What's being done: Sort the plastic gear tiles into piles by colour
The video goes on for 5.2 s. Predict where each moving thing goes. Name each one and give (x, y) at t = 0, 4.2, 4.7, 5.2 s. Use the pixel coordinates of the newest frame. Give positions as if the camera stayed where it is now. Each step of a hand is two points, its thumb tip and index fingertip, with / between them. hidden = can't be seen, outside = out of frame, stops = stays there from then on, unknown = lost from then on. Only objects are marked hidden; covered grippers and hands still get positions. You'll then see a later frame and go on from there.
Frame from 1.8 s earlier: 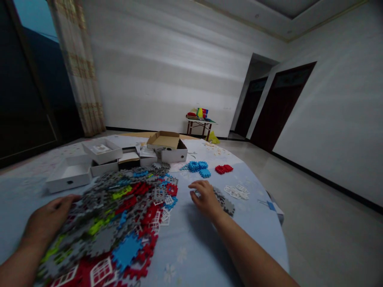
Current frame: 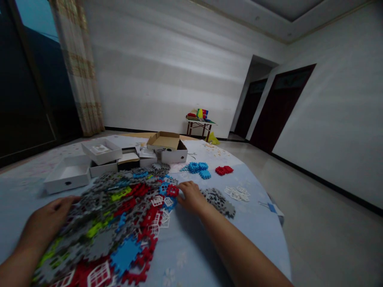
red gear tile: (172, 191) (217, 167) (217, 166) hidden
right hand: (178, 197)/(174, 188) (216, 169)/(215, 165) (215, 165)/(215, 163) (172, 195)/(168, 190)

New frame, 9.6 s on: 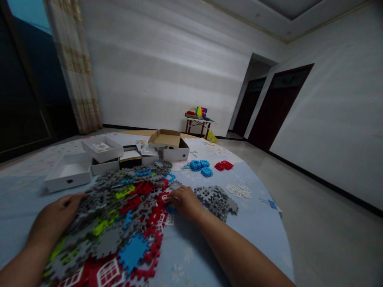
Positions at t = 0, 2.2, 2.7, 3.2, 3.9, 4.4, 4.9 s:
right hand: (170, 201)/(167, 200) (177, 205)/(173, 204) (241, 177)/(240, 172) (195, 197)/(190, 190) (168, 210)/(164, 205) (170, 210)/(167, 210) unknown

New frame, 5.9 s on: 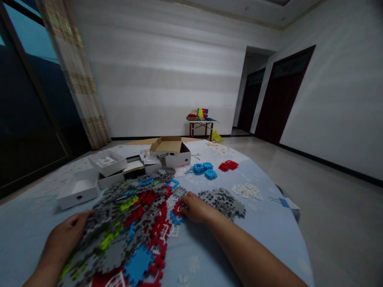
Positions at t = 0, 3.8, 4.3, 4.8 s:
red gear frame tile: (179, 207) (224, 169) (223, 165) hidden
right hand: (181, 211)/(179, 208) (222, 175)/(223, 167) (225, 163)/(227, 157) (188, 197)/(183, 190)

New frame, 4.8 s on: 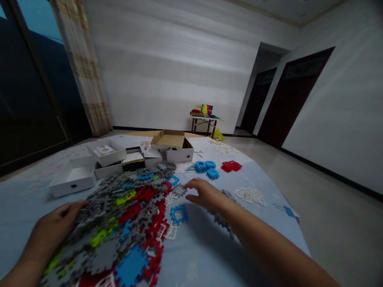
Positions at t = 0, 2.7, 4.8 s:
right hand: (189, 197)/(184, 188) (183, 194)/(180, 193) (226, 191)/(222, 187)

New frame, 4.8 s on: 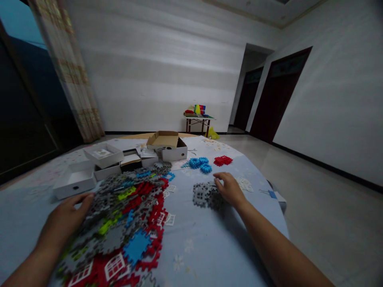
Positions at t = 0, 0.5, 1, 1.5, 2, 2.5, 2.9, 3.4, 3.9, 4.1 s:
white window insert: (170, 219) (170, 219) (170, 219) (170, 219) (170, 219) (170, 219) (164, 209) (200, 177) hidden hidden
left hand: (95, 194)/(94, 195) (177, 189)/(176, 188) (179, 180)/(177, 185) (226, 163)/(223, 169) (180, 192)/(180, 190) (167, 226)/(173, 217) (167, 210)/(167, 210) (203, 176)/(197, 179) (218, 163)/(210, 163) (185, 168)/(179, 167)
right hand: (216, 181)/(213, 178) (183, 221)/(178, 220) (183, 221)/(177, 217) (183, 219)/(177, 214) (186, 218)/(179, 217) stops

